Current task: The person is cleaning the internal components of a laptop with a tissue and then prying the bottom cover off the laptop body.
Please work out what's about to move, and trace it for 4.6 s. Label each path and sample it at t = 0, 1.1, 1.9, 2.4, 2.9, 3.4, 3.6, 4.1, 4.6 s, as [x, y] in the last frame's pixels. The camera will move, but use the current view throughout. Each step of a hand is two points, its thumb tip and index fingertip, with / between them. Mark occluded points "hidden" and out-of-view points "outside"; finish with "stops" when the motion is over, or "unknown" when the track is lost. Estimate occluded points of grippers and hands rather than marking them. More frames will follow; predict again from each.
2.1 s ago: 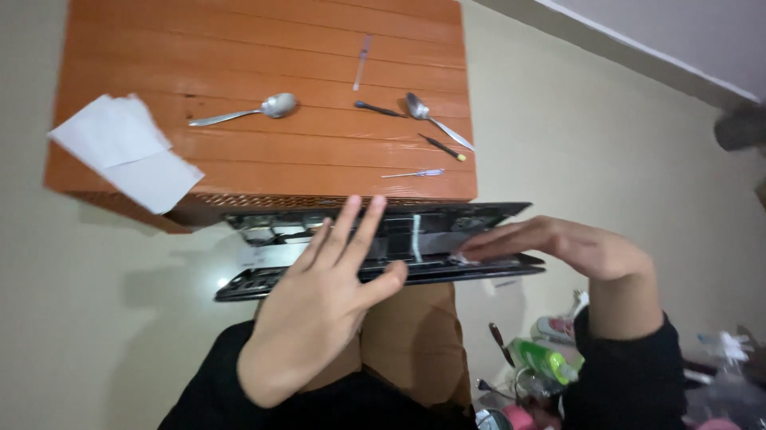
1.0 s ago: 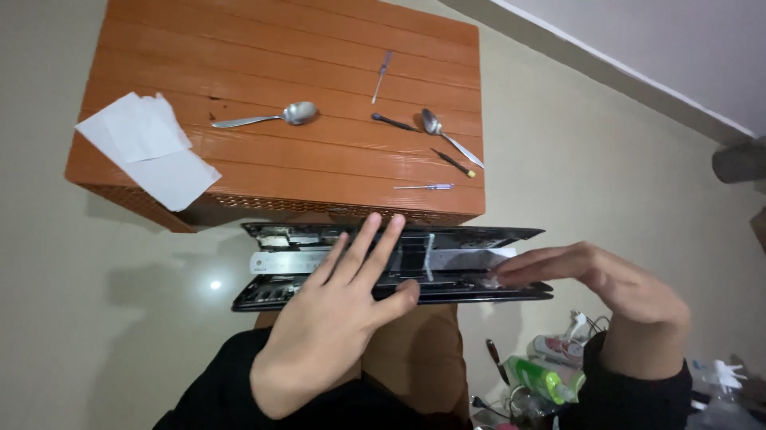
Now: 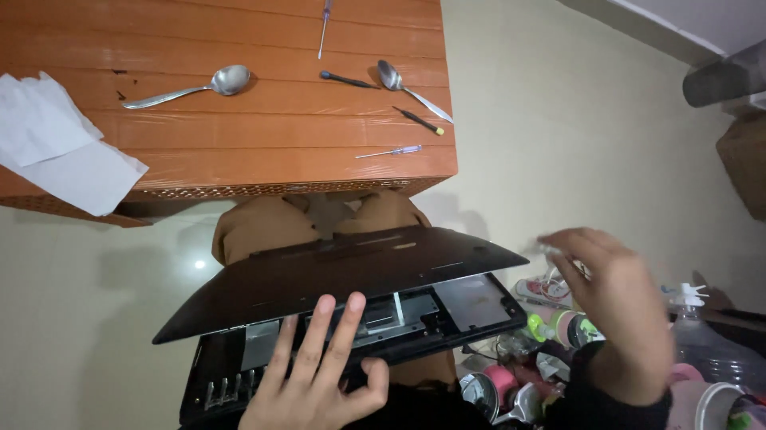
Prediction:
small crumpled white tissue: [545, 248] hidden hidden hidden hidden hidden hidden hidden [460, 302]
left hand: [359, 348]/[363, 359] [348, 359]/[362, 359] [352, 353]/[356, 360] [353, 357]/[357, 363] [357, 361]/[357, 365] [358, 362]/[357, 365] stops
right hand: [553, 261]/[545, 242] [459, 337]/[435, 301] [438, 357]/[450, 301] [446, 359]/[446, 298] [417, 385]/[408, 303] [415, 376]/[402, 303] [411, 376]/[405, 301] [442, 375]/[458, 298] [471, 348]/[462, 314]

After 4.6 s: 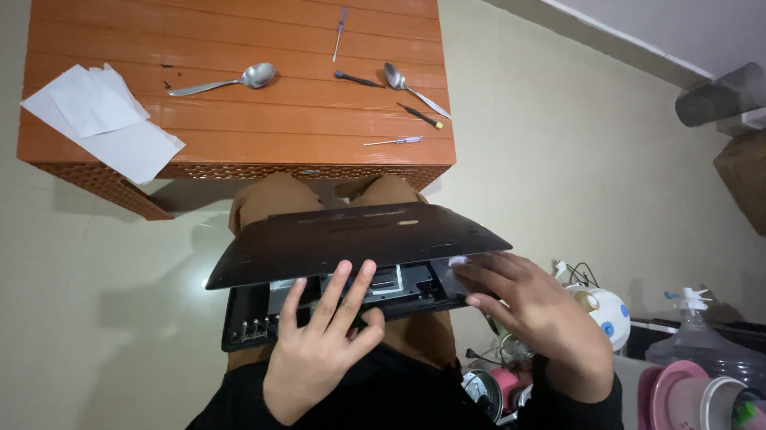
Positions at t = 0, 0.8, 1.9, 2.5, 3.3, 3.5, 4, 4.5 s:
small crumpled white tissue: [457, 262] [401, 277] [370, 304] [370, 302] [470, 275] [441, 279] [450, 285] [492, 265]
left hand: [362, 320]/[364, 318] [361, 315]/[361, 321] [356, 324]/[372, 306] [359, 337]/[363, 289] [349, 307]/[367, 323] [356, 313]/[365, 322] [353, 314]/[363, 321] [347, 308]/[361, 322]
right hand: [466, 300]/[459, 274] [437, 322]/[412, 288] [398, 325]/[378, 305] [387, 351]/[368, 323] [489, 288]/[475, 273] [465, 301]/[446, 284] [463, 301]/[459, 294] [505, 296]/[490, 277]

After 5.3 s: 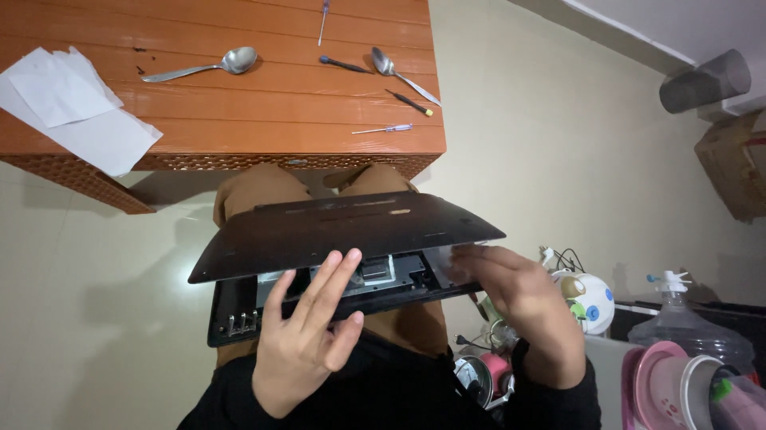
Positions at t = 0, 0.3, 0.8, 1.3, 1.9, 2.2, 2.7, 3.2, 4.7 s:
black ASUS laptop: [346, 259] [344, 259] [343, 260] [344, 259] [342, 259] [340, 260] [340, 253] [346, 277] [387, 254]
small crumpled white tissue: [454, 274] [443, 282] [496, 243] [476, 268] [452, 299] [495, 127] [339, 93] stops
left hand: [330, 299]/[354, 308] [336, 301]/[345, 322] [343, 295]/[359, 304] [326, 298]/[351, 310] [340, 297]/[350, 310] [335, 306]/[356, 300] [338, 295]/[347, 303] [354, 303]/[353, 309] [333, 287]/[336, 162]
right hand: [473, 278]/[457, 262] [467, 289]/[449, 280] [522, 257]/[509, 249] [473, 273]/[455, 253] [499, 313]/[471, 308] [506, 143]/[508, 132] [444, 115]/[406, 115] [457, 251]/[430, 227] [323, 369]/[404, 289]

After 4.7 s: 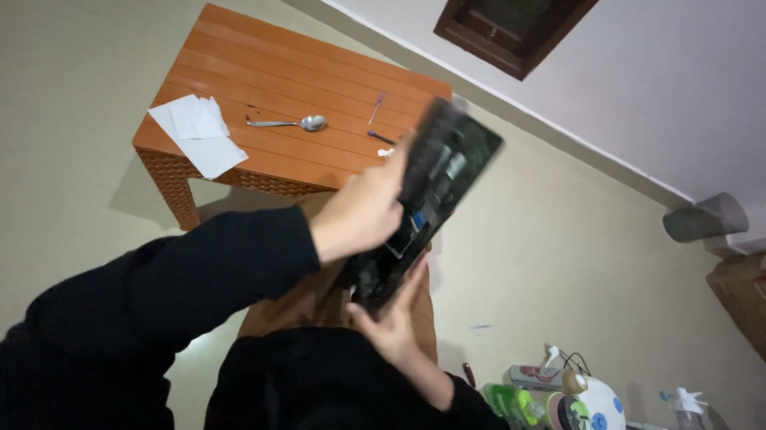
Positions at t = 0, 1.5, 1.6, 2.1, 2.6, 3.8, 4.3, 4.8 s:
black ASUS laptop: [421, 203] [406, 237] [408, 231] [406, 211] stops
left hand: [386, 204]/[408, 125] [363, 304]/[369, 273] [350, 291]/[354, 265] [390, 264]/[410, 239] [334, 234]/[326, 195] [368, 104]/[365, 86] [404, 169]/[433, 160] [411, 249]/[429, 245]
right hand: [350, 306]/[424, 257] [350, 321]/[338, 317] [353, 327]/[328, 320] [362, 328]/[341, 278] [422, 369]/[411, 305] [395, 268]/[317, 266] [458, 257]/[405, 216] [415, 290]/[401, 245]

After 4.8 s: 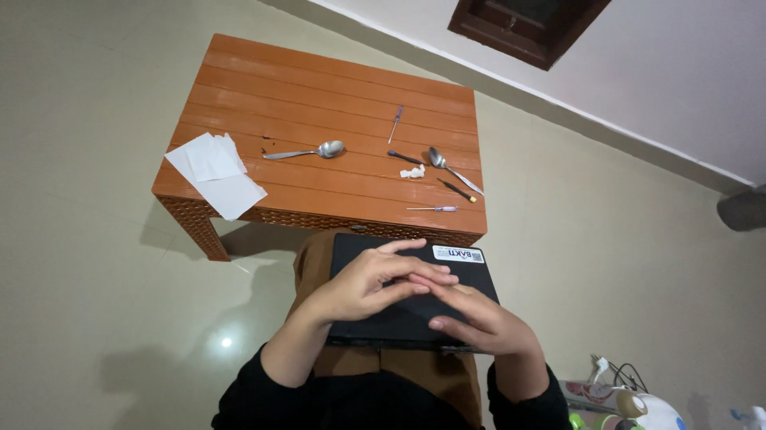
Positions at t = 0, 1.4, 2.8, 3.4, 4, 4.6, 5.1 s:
black ASUS laptop: [407, 294] [407, 294] [428, 291] [424, 301] [425, 301] [421, 294] [438, 286]
clear purple-handled screwdriver: [436, 208] [434, 213] [521, 317] [518, 334] [537, 315] [529, 291] [539, 277]
left hand: [425, 289]/[443, 282] [444, 344]/[451, 334] [310, 287]/[310, 275] [322, 273]/[335, 258] [314, 268]/[311, 253] [307, 272]/[295, 260] outside/[434, 395]
right hand: [434, 326]/[415, 280] [456, 205]/[452, 202] [504, 321]/[495, 319] [491, 335]/[492, 322] [513, 322]/[514, 327] [536, 301]/[514, 316] [548, 286]/[524, 309]

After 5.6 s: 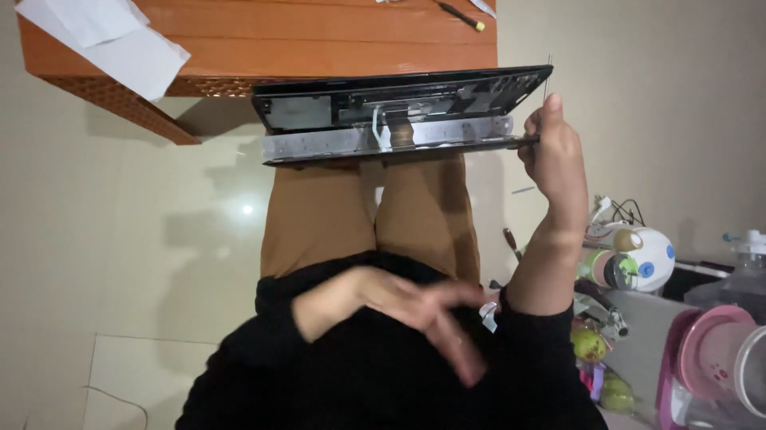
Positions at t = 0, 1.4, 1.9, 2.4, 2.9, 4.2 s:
black ASUS laptop: [401, 119] [396, 103] [391, 96] [388, 92] [387, 86] [394, 117]
clear purple-handled screwdriver: [547, 86] [540, 73] [589, 78] [483, 126] [518, 105] [564, 55]
left hand: [424, 291]/[483, 274] [353, 107]/[347, 47] [341, 92]/[345, 26] [330, 88]/[344, 19] [329, 89]/[343, 21] [329, 83]/[341, 31]
right hand: [560, 101]/[526, 147] [556, 82]/[521, 128] [595, 94]/[574, 94] [495, 148]/[495, 136] [541, 138]/[532, 116] [563, 90]/[548, 84]

